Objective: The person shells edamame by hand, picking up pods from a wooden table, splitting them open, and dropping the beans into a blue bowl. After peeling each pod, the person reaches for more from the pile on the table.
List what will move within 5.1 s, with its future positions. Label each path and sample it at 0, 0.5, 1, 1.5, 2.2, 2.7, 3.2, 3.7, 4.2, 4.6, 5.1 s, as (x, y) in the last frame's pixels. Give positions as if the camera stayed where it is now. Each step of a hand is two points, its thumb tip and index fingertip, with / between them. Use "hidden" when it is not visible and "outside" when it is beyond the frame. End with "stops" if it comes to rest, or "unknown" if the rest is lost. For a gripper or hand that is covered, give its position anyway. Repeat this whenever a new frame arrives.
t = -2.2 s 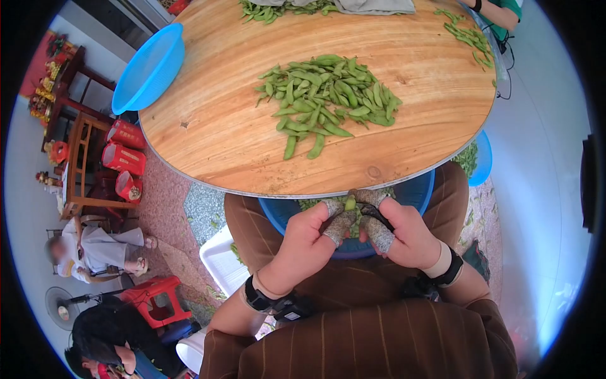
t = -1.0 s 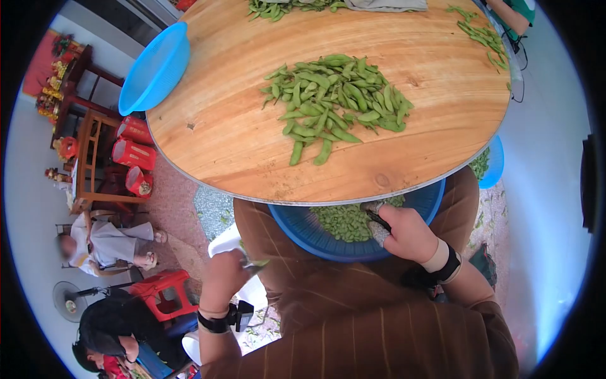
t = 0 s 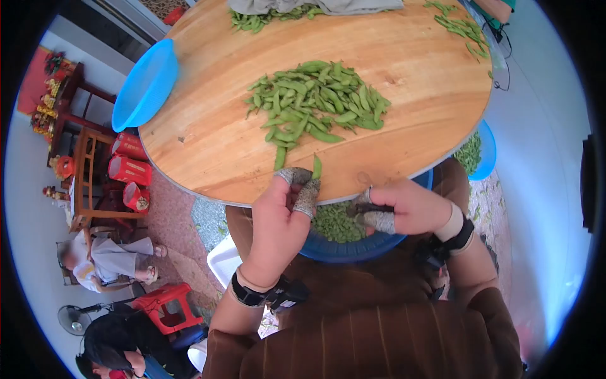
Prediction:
green edamame pod: (316, 170) (355, 201) (348, 217) (343, 223) (341, 224) (341, 229) (355, 225) (332, 227) (310, 229) (292, 230) (280, 272)
small black shelling tool: (377, 208) (378, 211) (371, 223) (360, 224) (361, 219) (370, 211) (374, 202) (372, 202) (369, 203) (368, 203) (370, 220)
left hand: (308, 192)/(310, 178) (338, 230)/(352, 208) (329, 242)/(340, 221) (335, 234)/(342, 232) (333, 238)/(342, 240) (331, 240)/(340, 245) (346, 235)/(354, 238) (341, 215)/(344, 209) (324, 218)/(331, 210) (284, 231)/(290, 214) (267, 267)/(271, 248)
right hand: (371, 219)/(365, 211) (377, 227)/(361, 215) (369, 236)/(349, 223) (357, 232)/(339, 220) (358, 230)/(347, 227) (365, 222)/(366, 204) (363, 218)/(358, 205) (376, 202)/(368, 179) (374, 194)/(361, 181) (355, 212)/(354, 204) (350, 235)/(355, 229)

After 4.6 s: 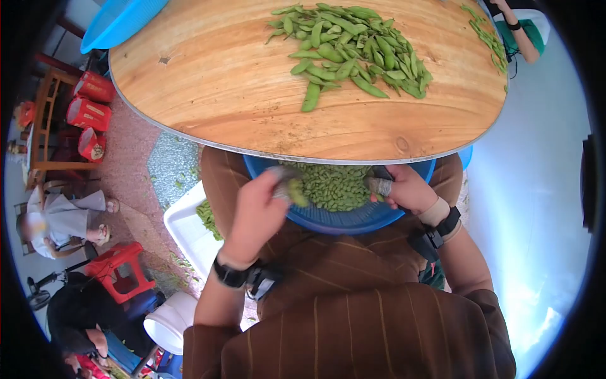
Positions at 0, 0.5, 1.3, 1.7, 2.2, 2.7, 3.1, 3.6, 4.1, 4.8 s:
green edamame pod: (297, 193) (281, 245) (374, 212) (374, 208) (354, 221) (242, 236) hidden hidden hidden hidden
green edamame pod: (311, 97) (311, 97) (311, 97) (311, 97) (311, 97) (311, 97) (311, 97) (297, 108) (382, 169) (381, 186)
small black shelling tool: (383, 173) (395, 192) (405, 199) (400, 198) (391, 199) (383, 199) (383, 200) (407, 192) (425, 159) (416, 189)
left hand: (286, 193)/(296, 173) (263, 238)/(270, 214) (356, 209)/(372, 191) (371, 201)/(382, 191) (355, 200)/(369, 202) (239, 230)/(243, 216) (284, 164)/(278, 138) (285, 141)/(278, 121) (382, 201)/(387, 180) (369, 203)/(376, 190)
right hand: (370, 181)/(364, 172) (374, 207)/(376, 201) (402, 218)/(392, 184) (396, 213)/(382, 186) (388, 216)/(378, 191) (375, 212)/(368, 197) (376, 211)/(374, 201) (391, 205)/(397, 188) (408, 182)/(400, 167) (413, 207)/(392, 195)

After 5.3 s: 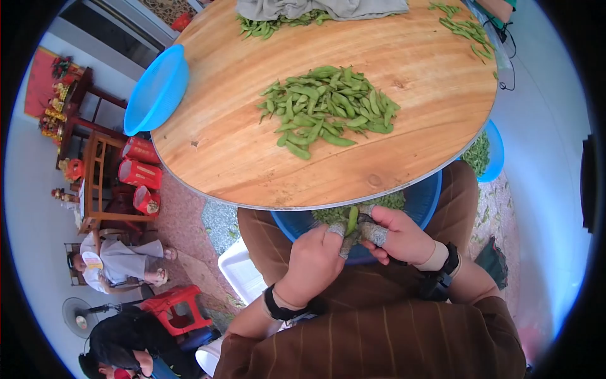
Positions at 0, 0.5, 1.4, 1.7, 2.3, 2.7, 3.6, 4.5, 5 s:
green edamame pod: (352, 220) (350, 220) (351, 232) (351, 238) hidden hidden hidden hidden hidden
green edamame pod: (297, 151) (297, 151) (297, 151) (297, 151) (297, 151) (294, 155) (356, 205) (363, 227) (359, 225)
small black shelling tool: (366, 220) (365, 225) (372, 222) (372, 217) (359, 233) (372, 231) (387, 214) (381, 225) (380, 223)
left hand: (340, 248)/(339, 237) (338, 235)/(344, 219) (347, 238)/(351, 234) (345, 246)/(349, 240) (276, 197)/(274, 183) (292, 175)/(293, 158) (351, 222)/(356, 206) (362, 239)/(364, 225) (354, 234)/(354, 223)
right hand: (363, 230)/(352, 228) (362, 234)/(357, 235) (364, 233)/(369, 221) (363, 234)/(363, 235) (352, 246)/(364, 235) (361, 243)/(373, 236) (384, 228)/(373, 213) (385, 235)/(367, 229) (380, 233)/(376, 240)

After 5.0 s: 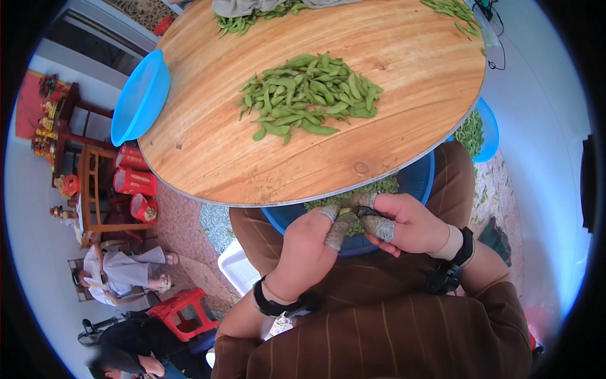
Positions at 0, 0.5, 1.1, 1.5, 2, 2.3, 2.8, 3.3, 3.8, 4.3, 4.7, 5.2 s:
green edamame pod: (259, 135) (259, 135) (259, 135) (259, 135) (296, 172) (323, 198) (346, 210) (344, 208) (347, 209) (350, 224) (282, 257) hidden
small black shelling tool: (368, 212) (372, 208) (369, 219) (363, 201) (371, 208) (372, 206) (376, 213) (372, 212) (372, 213) (368, 210) (358, 219) (362, 219)
left hand: (343, 226)/(342, 214) (343, 241)/(359, 234) (339, 244)/(344, 216) (230, 259)/(231, 244) (252, 145)/(249, 123) (301, 200)/(304, 179) (334, 220)/(345, 223) (333, 215)/(340, 202) (326, 209)/(344, 214) (335, 222)/(342, 235) (282, 259)/(279, 259) (280, 146)/(273, 125)
right hand: (369, 223)/(366, 230) (363, 219)/(359, 201) (357, 238)/(364, 234) (366, 217)/(370, 206) (373, 218)/(379, 211) (350, 225)/(357, 215) (363, 229)/(359, 211) (370, 227)/(351, 208) (362, 224)/(352, 203) (352, 229)/(353, 215) (361, 228)/(360, 217) (372, 228)/(369, 218)

